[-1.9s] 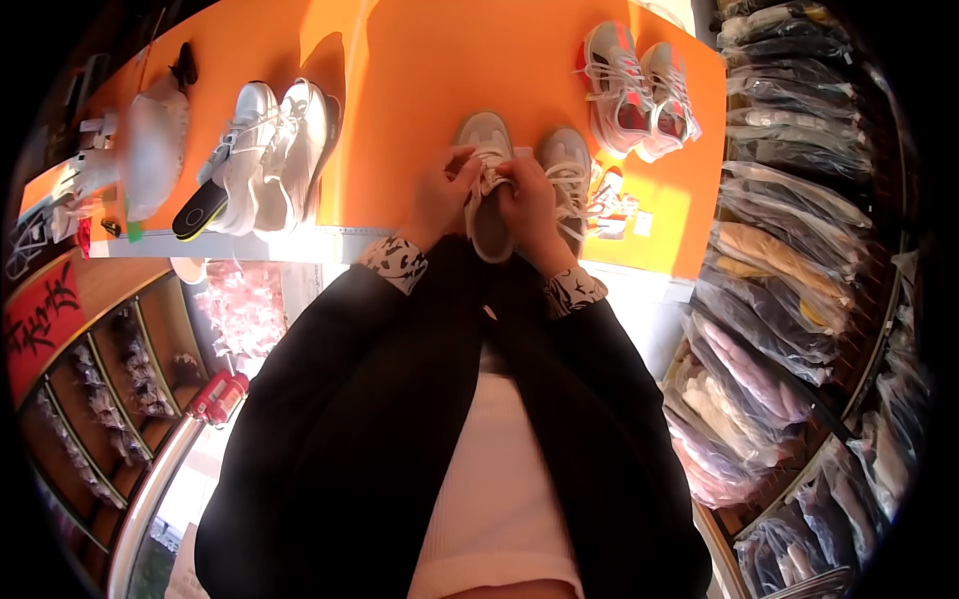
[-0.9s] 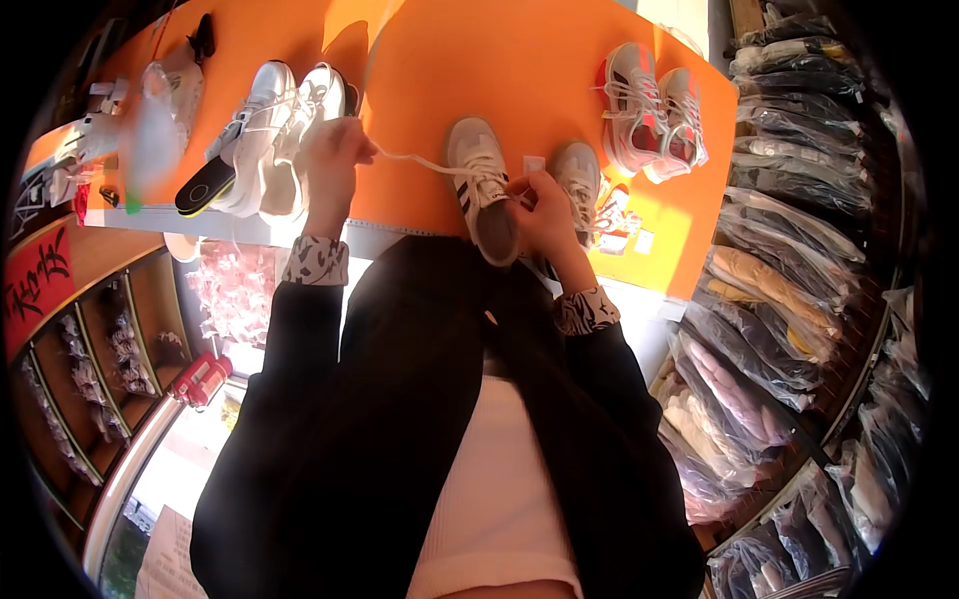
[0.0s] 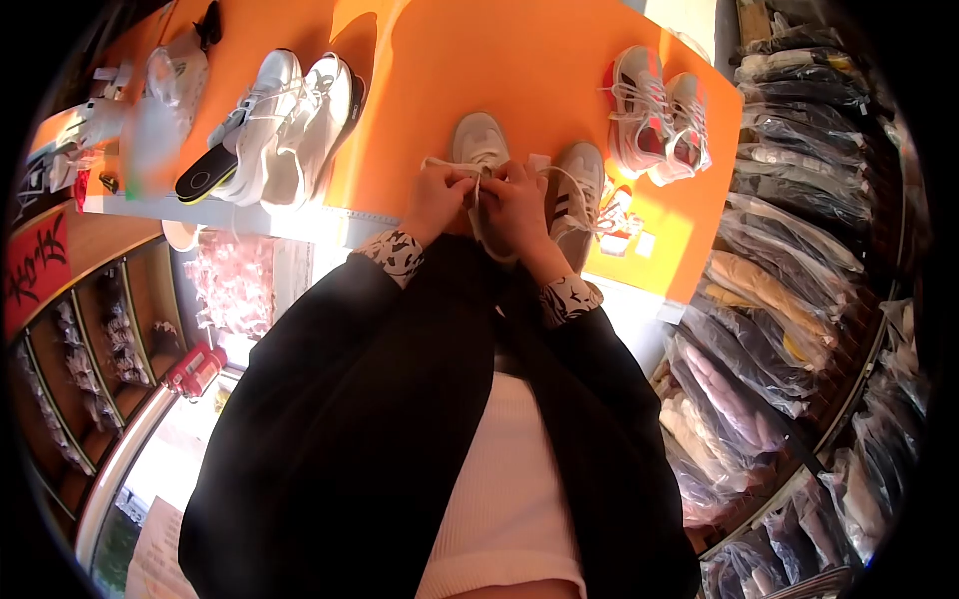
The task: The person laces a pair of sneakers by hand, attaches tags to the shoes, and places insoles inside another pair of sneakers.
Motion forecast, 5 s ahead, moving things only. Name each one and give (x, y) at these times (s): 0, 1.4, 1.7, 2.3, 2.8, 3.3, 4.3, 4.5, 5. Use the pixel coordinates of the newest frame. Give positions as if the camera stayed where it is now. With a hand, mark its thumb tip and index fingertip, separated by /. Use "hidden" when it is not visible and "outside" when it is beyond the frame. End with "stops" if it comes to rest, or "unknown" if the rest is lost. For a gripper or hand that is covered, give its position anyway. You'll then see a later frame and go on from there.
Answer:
white sneaker with black stripes: (484, 177) (540, 198) (541, 198) (529, 191) (520, 185) (508, 192) (497, 179) (497, 179) (508, 176)
flat white shoelace: (468, 169) (496, 176) (587, 203) (504, 182) (503, 177) (491, 162) (483, 180) (482, 180) (504, 223)
left hand: (468, 176)/(471, 183) (502, 204)/(477, 173) (478, 202)/(482, 167) (499, 193)/(493, 192) (500, 193)/(496, 189) (344, 112)/(365, 116) (469, 196)/(468, 192) (475, 203)/(471, 199) (486, 214)/(487, 205)
right hand: (486, 195)/(484, 193) (518, 173)/(522, 173) (629, 223)/(619, 250) (525, 182)/(519, 189) (515, 188)/(516, 187) (519, 197)/(518, 201) (487, 208)/(491, 203) (484, 207)/(490, 209) (513, 307)/(509, 307)

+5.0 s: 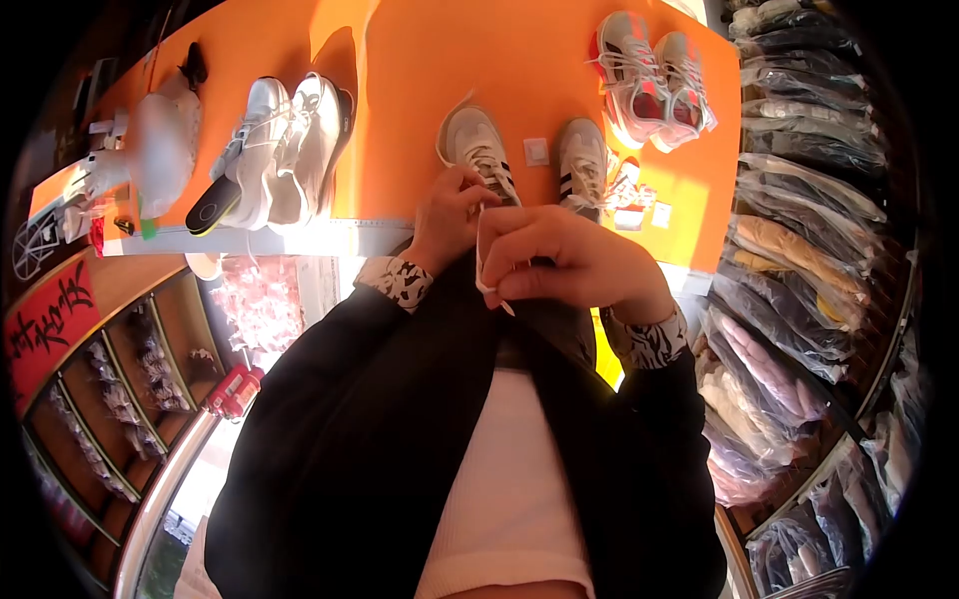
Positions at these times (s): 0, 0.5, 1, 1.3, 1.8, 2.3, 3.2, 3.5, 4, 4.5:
white sneaker with black stripes: (481, 162) (506, 173) (506, 173) (512, 185) (510, 182) (504, 174) (512, 216) (524, 216) (556, 189) (570, 181)
flat white shoelace: (481, 210) (449, 218) (480, 176) (516, 168) (496, 173) (491, 168) (496, 158) (499, 133) (502, 144) (491, 158)
left hand: (485, 205)/(484, 195) (418, 196)/(430, 227) (451, 189)/(451, 216) (481, 193)/(466, 207) (497, 191)/(488, 190) (507, 195)/(496, 193) (504, 60)/(525, 107) (487, 100)/(486, 71) (482, 164)/(482, 158) (495, 175)/(487, 194)
right hand: (501, 295)/(498, 296) (455, 179)/(459, 171) (469, 144)/(474, 154) (649, 87)/(624, 96) (528, 192)/(527, 189) (513, 195)/(509, 186) (491, 169)/(487, 177) (479, 170)/(485, 161) (490, 155)/(495, 122) (500, 168)/(499, 156)

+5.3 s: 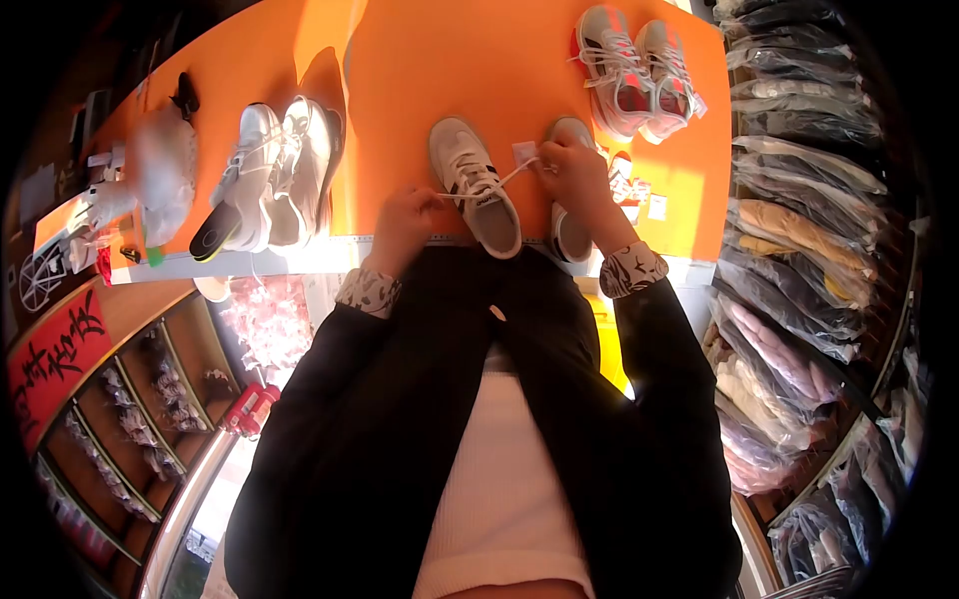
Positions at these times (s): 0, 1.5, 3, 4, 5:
white sneaker with black stripes: (475, 186) (469, 185) (459, 216) (424, 227) (473, 183)
clear inflatable shoe filler: hidden hidden hidden (283, 328) (380, 194)
clear inflatable shoe filler: hidden hidden hidden (286, 311) (451, 219)
left hand: (433, 200)/(437, 199) (470, 241)/(452, 226) (283, 311)/(275, 312) (292, 352)/(296, 317) (471, 233)/(440, 190)
right hand: (534, 167)/(541, 158) (486, 207)/(478, 197) (460, 191)/(463, 173) (454, 216)/(451, 211) (460, 216)/(466, 214)

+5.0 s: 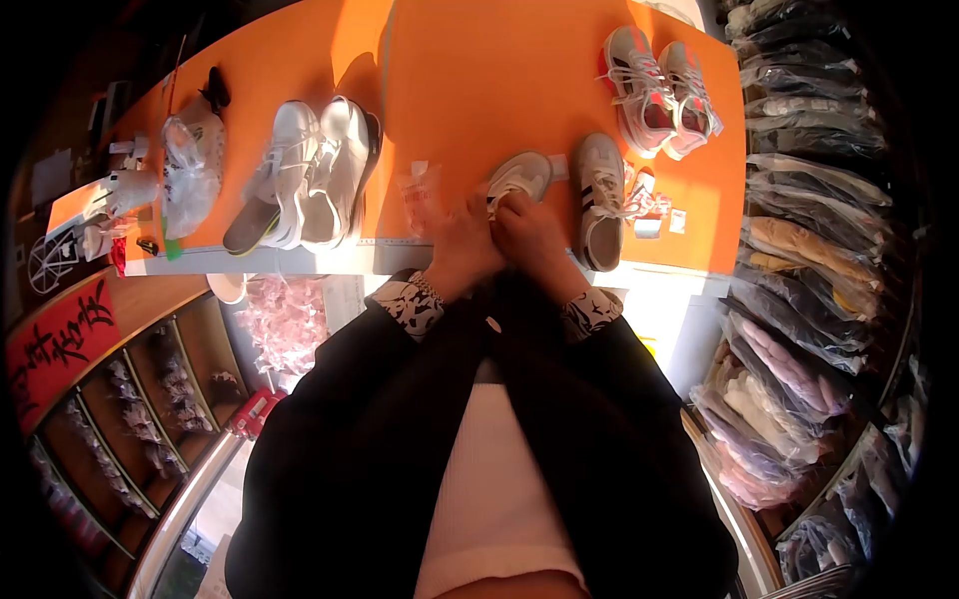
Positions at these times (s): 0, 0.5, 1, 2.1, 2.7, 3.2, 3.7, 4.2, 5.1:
white sneaker with black stripes: (512, 190) (514, 197) (510, 198) (514, 212) (514, 212) (514, 212) (514, 212) (506, 210) (522, 73)
white sneaker with black stripes: (599, 199) (599, 199) (599, 199) (594, 204) (595, 209) (591, 206) (595, 203) (583, 210) (570, 66)
clear inflatable shoe filler: (421, 198) (421, 198) (421, 198) (595, 263) (584, 262) (579, 255) hidden hidden hidden
left hand: (507, 239)/(479, 196) (487, 253)/(480, 222) (484, 214)/(485, 195) (584, 276)/(591, 259) (568, 271)/(579, 263) (566, 277)/(574, 269) (580, 268)/(583, 252) (477, 223)/(472, 211) (487, 131)/(474, 117)
right hand: (498, 222)/(504, 220) (504, 225)/(504, 222) (500, 229)/(501, 223) (597, 209)/(605, 205) (589, 241)/(593, 234) (584, 225)/(587, 222) (579, 223)/(585, 220) (585, 241)/(602, 217) (613, 147)/(618, 128)

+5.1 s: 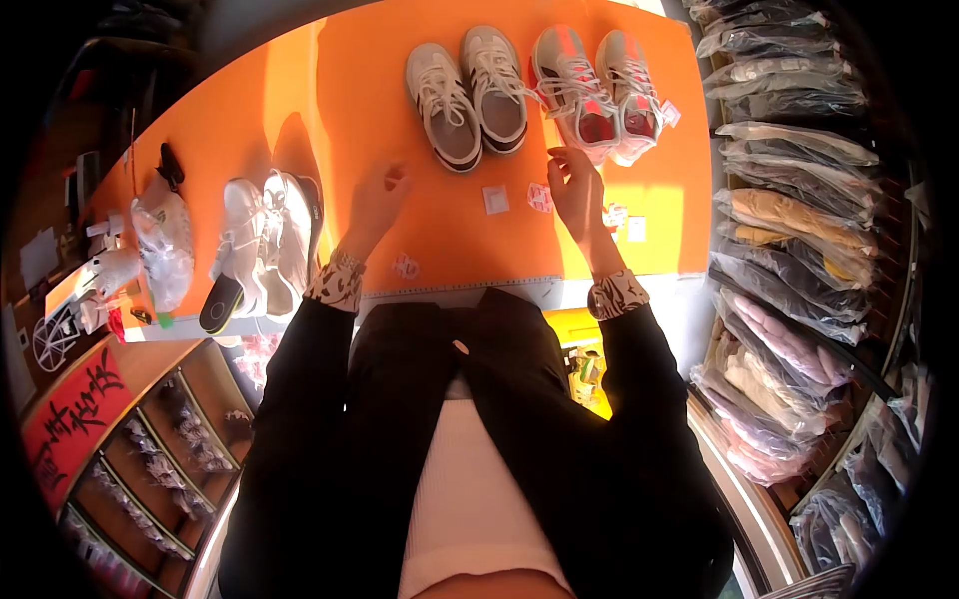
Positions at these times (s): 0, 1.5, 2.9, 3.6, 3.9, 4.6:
white running shoe: (289, 241) (286, 235) (363, 253) (356, 260) stops
small white paper tag: hidden hidden hidden (353, 268) (343, 297) (411, 290)
left hand: (413, 182)/(402, 167) (269, 290)/(257, 277) (341, 297)/(331, 279) (338, 286)/(329, 287) (318, 313)/(321, 321) (386, 302)/(391, 299)
right hand: (548, 171)/(553, 148) (525, 222)/(521, 203) (355, 201)/(364, 192) (390, 267)/(397, 252) (334, 312)/(335, 303) (582, 260)/(596, 234)

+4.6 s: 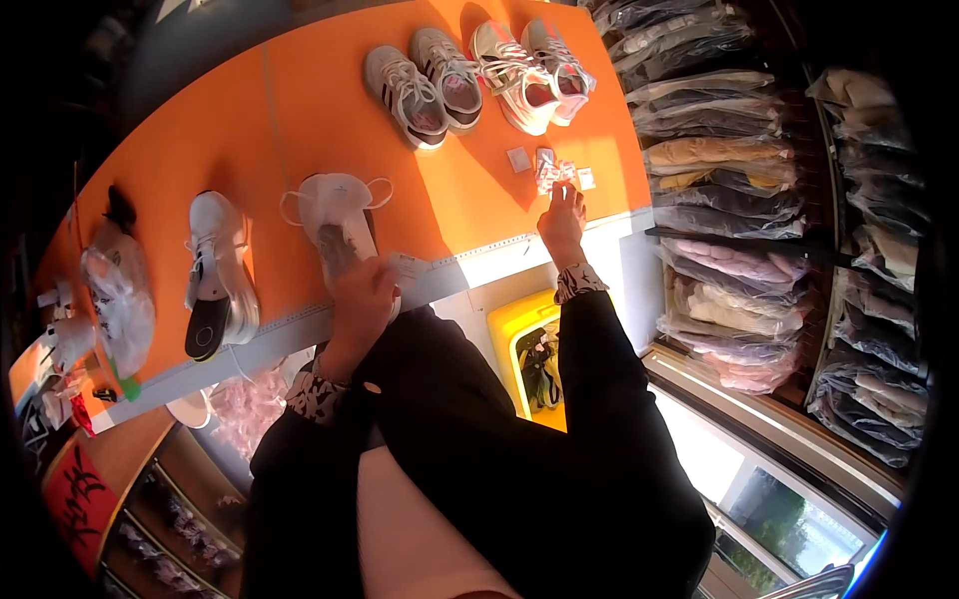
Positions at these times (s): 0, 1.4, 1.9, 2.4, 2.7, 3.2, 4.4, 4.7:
small white paper tag: (405, 268) (440, 241) stops
small white paper tag: (562, 190) (488, 184) (470, 89) (475, 114) (486, 114) hidden hidden hidden
left hand: (392, 270)/(395, 269) (393, 265)/(395, 255) (385, 267)/(387, 260) (308, 303)/(306, 292) (262, 325)/(259, 316) (282, 334)/(277, 326) (303, 339)/(301, 330) (302, 341)/(300, 332)
right hand: (550, 211)/(556, 185) (501, 198)/(475, 166) (485, 90)/(478, 76) (471, 117)/(470, 113) (484, 116)/(484, 110) (523, 82)/(530, 83) (438, 102)/(448, 108) (451, 104)/(449, 105)

